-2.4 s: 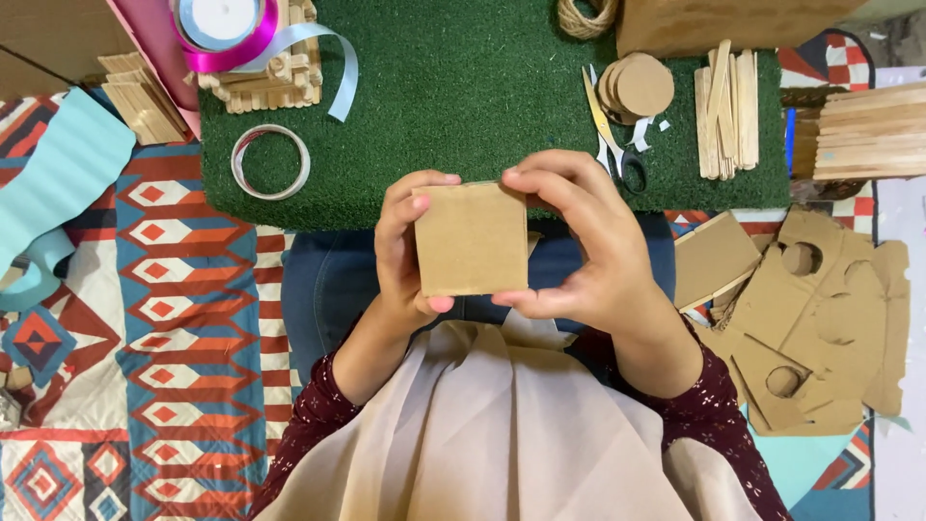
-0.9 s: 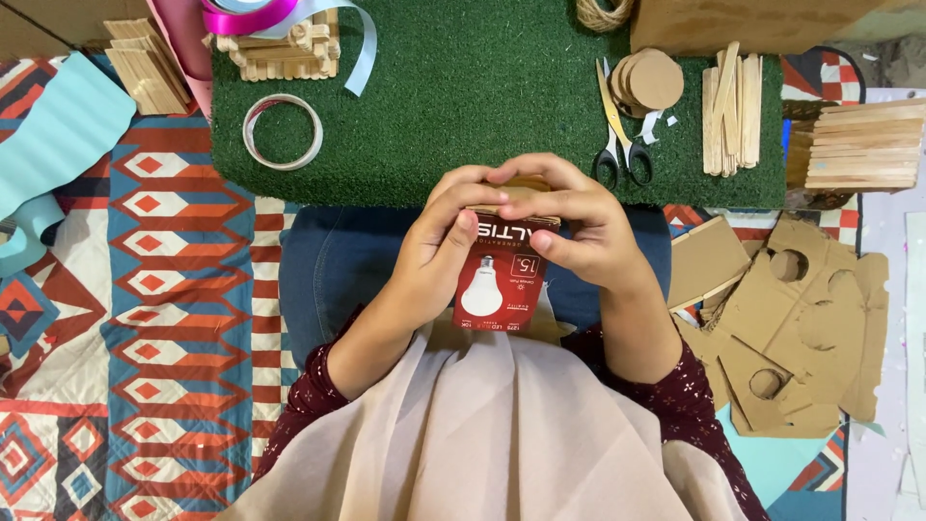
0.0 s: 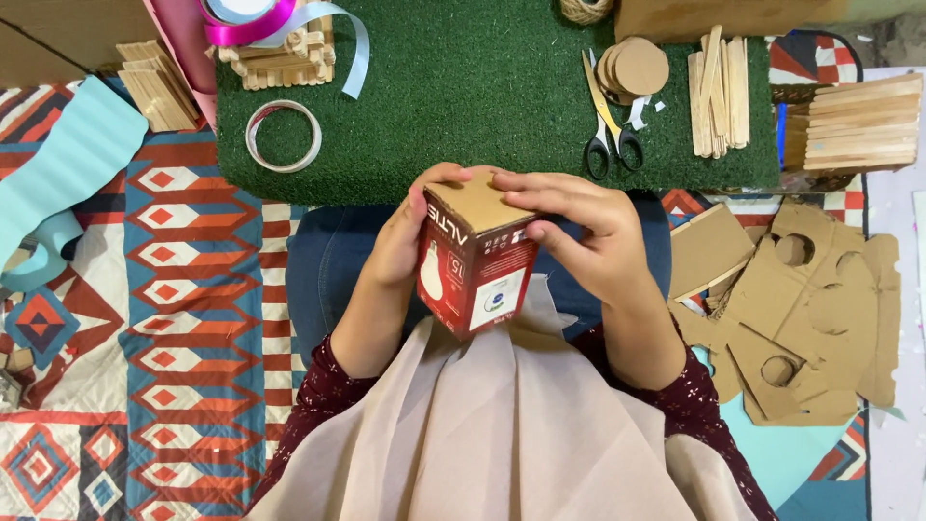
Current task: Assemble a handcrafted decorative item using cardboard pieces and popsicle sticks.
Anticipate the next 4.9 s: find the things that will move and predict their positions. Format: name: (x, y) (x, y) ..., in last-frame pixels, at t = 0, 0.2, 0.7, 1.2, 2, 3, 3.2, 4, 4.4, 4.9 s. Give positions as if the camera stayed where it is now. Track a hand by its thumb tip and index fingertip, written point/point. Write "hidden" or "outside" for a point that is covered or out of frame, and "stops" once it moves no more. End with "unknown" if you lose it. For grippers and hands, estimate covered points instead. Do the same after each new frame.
red light bulb box with a cardboard end: (476, 255) (471, 252) (472, 237) (465, 190) (481, 121) (490, 124) (486, 133) (503, 150) (501, 134) (443, 116)
square brown cardboard piece: hidden hidden hidden hidden (447, 244) (538, 179) (532, 114) (644, 139) (617, 114) (500, 178)
left hand: (416, 177)/(475, 166) (399, 201)/(464, 187) (431, 182)/(473, 165) (406, 138)/(454, 160) (485, 180)/(458, 93) (488, 178)/(459, 89) (489, 182)/(463, 92) (499, 198)/(476, 107) (494, 181)/(468, 92) (500, 231)/(496, 105)
right hand: (524, 230)/(510, 200) (510, 247)/(500, 223) (524, 192)/(529, 177) (524, 204)/(522, 136) (477, 179)/(491, 101) (591, 169)/(582, 162) (589, 122)/(590, 121) (664, 134)/(631, 139) (662, 124)/(618, 83) (520, 206)/(536, 213)

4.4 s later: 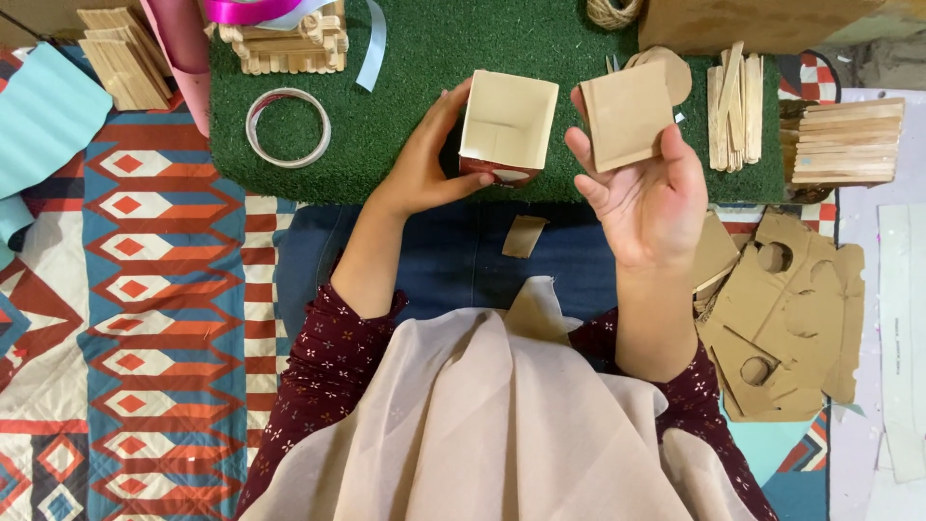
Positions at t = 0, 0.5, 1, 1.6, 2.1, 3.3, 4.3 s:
red light bulb box with a cardboard end: (506, 129) (473, 108) (473, 108) (455, 116) (453, 120) (479, 94) (483, 114)
square brown cardboard piece: (628, 116) (520, 176) (519, 116) (491, 106) (491, 111) (480, 63) (483, 119)
left hand: (493, 176)/(472, 84) (516, 230)/(515, 99) (493, 188)/(425, 23) (498, 158)/(463, 57) (486, 162)/(465, 57) (449, 99)/(441, 21) (447, 123)/(469, 73)
right hand: (669, 128)/(624, 84) (533, 205)/(550, 212) (513, 173)/(530, 81) (506, 163)/(485, 78) (509, 171)/(480, 87) (499, 111)/(498, 28) (485, 161)/(487, 83)

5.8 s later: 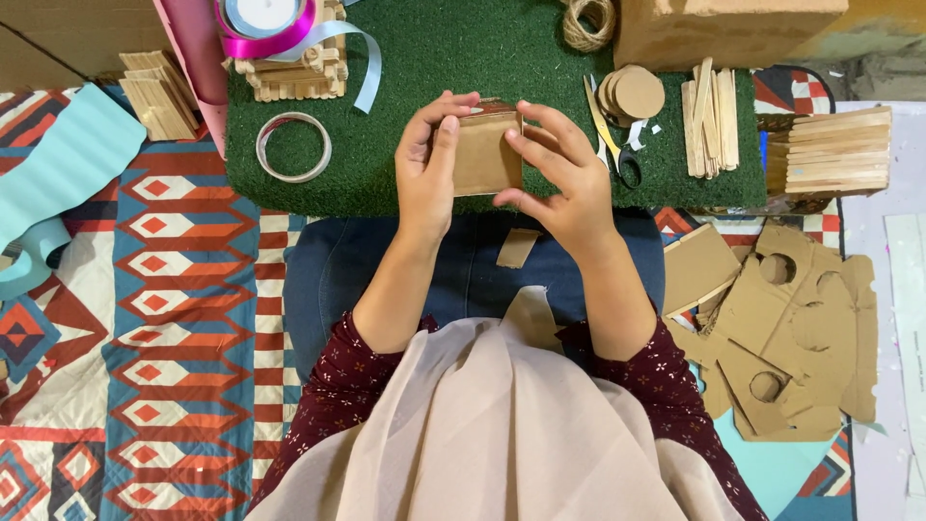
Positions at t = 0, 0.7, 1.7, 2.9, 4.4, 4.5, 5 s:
red light bulb box with a cardboard end: (485, 146) (484, 149) (483, 152) (486, 151) (506, 166) (497, 141) (467, 105)
square brown cardboard piece: (485, 155) (484, 159) (483, 164) (486, 162) (442, 169) hidden hidden
left hand: (451, 118)/(468, 114) (447, 126)/(469, 122) (480, 188)/(473, 109) (489, 189)/(476, 114) (449, 251)/(422, 119) (443, 207)/(427, 108) (458, 140)/(416, 62)
right hand: (493, 195)/(509, 131) (488, 201)/(512, 123) (519, 185)/(517, 126) (517, 185)/(522, 117) (532, 199)/(568, 105) (513, 183)/(566, 87) (477, 140)/(528, 61)

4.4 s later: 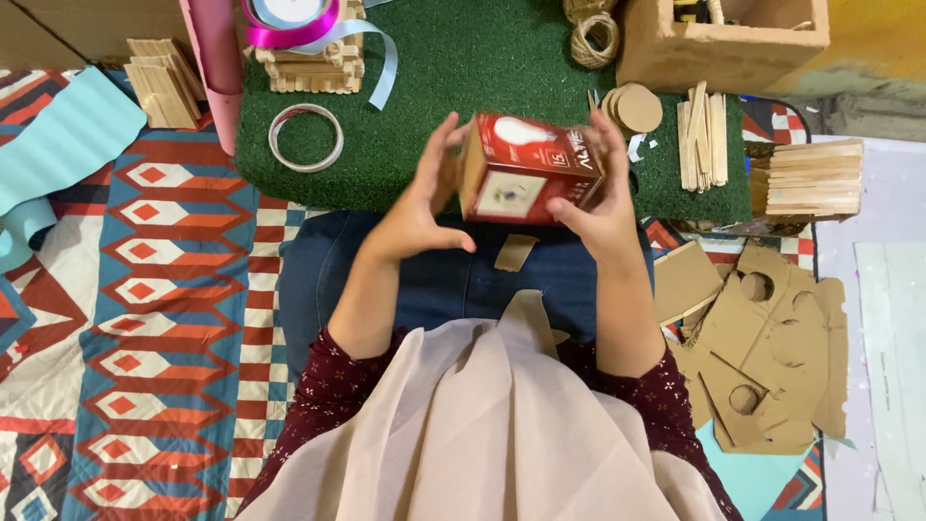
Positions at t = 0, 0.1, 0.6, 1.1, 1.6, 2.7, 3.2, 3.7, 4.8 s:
red light bulb box with a cardboard end: (531, 169) (525, 145) (490, 111) (474, 105) (473, 113) (469, 97) (486, 100) (506, 120) (494, 137)
square brown cardboard piece: (469, 168) hidden hidden hidden hidden hidden hidden (507, 177) hidden
left hand: (471, 248)/(453, 118) (466, 206)/(455, 110) (479, 144)/(444, 66) (465, 132)/(431, 59) (415, 104)/(423, 66) (411, 87)/(417, 61) (404, 90)/(422, 64) (474, 147)/(466, 168) (508, 202)/(447, 100)
right hand: (555, 202)/(594, 115) (537, 186)/(595, 98) (498, 145)/(552, 73) (484, 138)/(543, 74) (486, 149)/(539, 78) (488, 138)/(537, 63) (503, 137)/(547, 63) (536, 137)/(534, 113) (506, 214)/(528, 136)

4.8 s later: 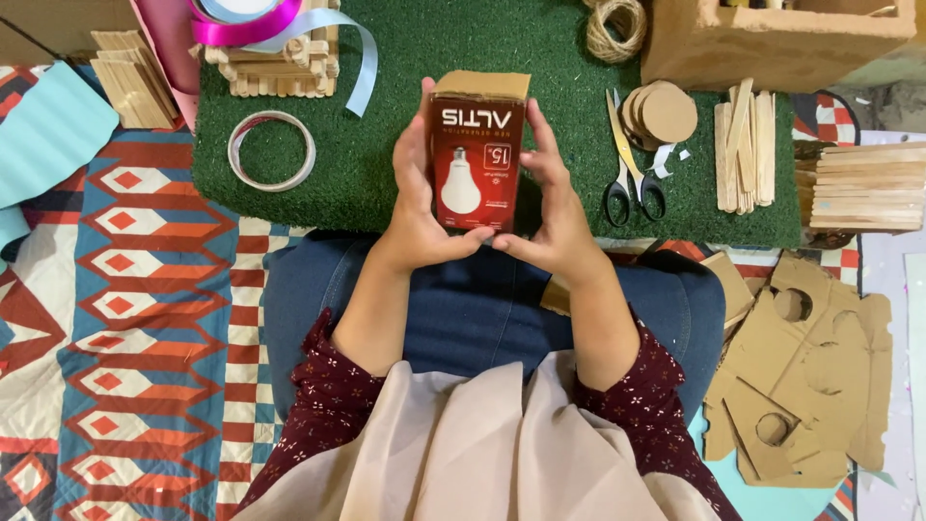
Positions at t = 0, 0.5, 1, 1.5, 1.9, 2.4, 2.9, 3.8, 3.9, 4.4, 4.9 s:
red light bulb box with a cardboard end: (477, 155) (557, 125) (526, 131) (525, 129) (522, 134) (512, 146) (517, 106) (537, 125) (527, 117) (513, 118) (575, 140)
square brown cardboard piece: hidden hidden (474, 186) (475, 185) (511, 177) hidden hidden (480, 158) (463, 140) (515, 143) (562, 146)
left hand: (495, 225)/(421, 116) (505, 214)/(462, 127) (504, 197)/(466, 127) (514, 204)/(466, 129) (518, 209)/(454, 133) (494, 241)/(413, 110) (417, 175)/(441, 108) (476, 166)/(457, 114) (459, 151)/(435, 99) (486, 166)/(440, 101) (524, 214)/(474, 181)
right hand: (492, 240)/(517, 154) (552, 190)/(640, 115) (546, 185)/(595, 120) (549, 186)/(588, 117) (573, 169)/(562, 112) (541, 187)/(591, 140) (524, 172)/(587, 111) (593, 119)/(598, 118) (583, 131)/(588, 123) (551, 154)/(585, 94) (664, 122)/(609, 99)

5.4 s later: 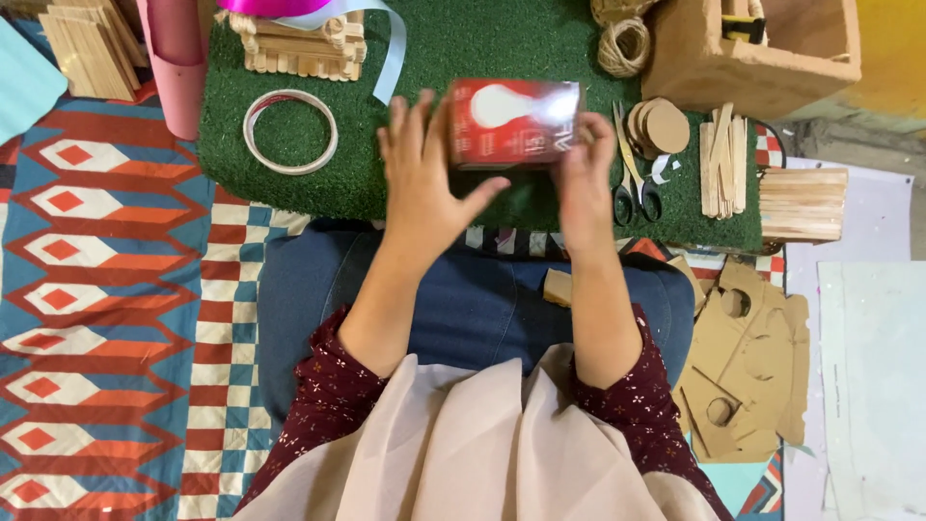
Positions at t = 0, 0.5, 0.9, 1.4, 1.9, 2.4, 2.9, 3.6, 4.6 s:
red light bulb box with a cardboard end: (514, 124) (504, 115) (510, 128) (506, 136) stops
square brown cardboard piece: hidden hidden hidden (445, 152) (445, 163) (392, 144) (444, 162) stops
left hand: (512, 182)/(440, 96) (493, 158)/(437, 88) (493, 167)/(480, 120) (486, 181)/(495, 152) (492, 188)/(508, 161) (411, 167)/(410, 114) (502, 206)/(437, 126) (509, 202)/(446, 119) (493, 195)/(442, 112)
right hand: (572, 141)/(571, 119) (548, 158)/(570, 96) (548, 155)/(570, 102) (550, 159)/(560, 112) (551, 157)/(567, 110) (546, 161)/(577, 113) (527, 188)/(556, 140) (508, 195)/(545, 146) (523, 188)/(547, 142)

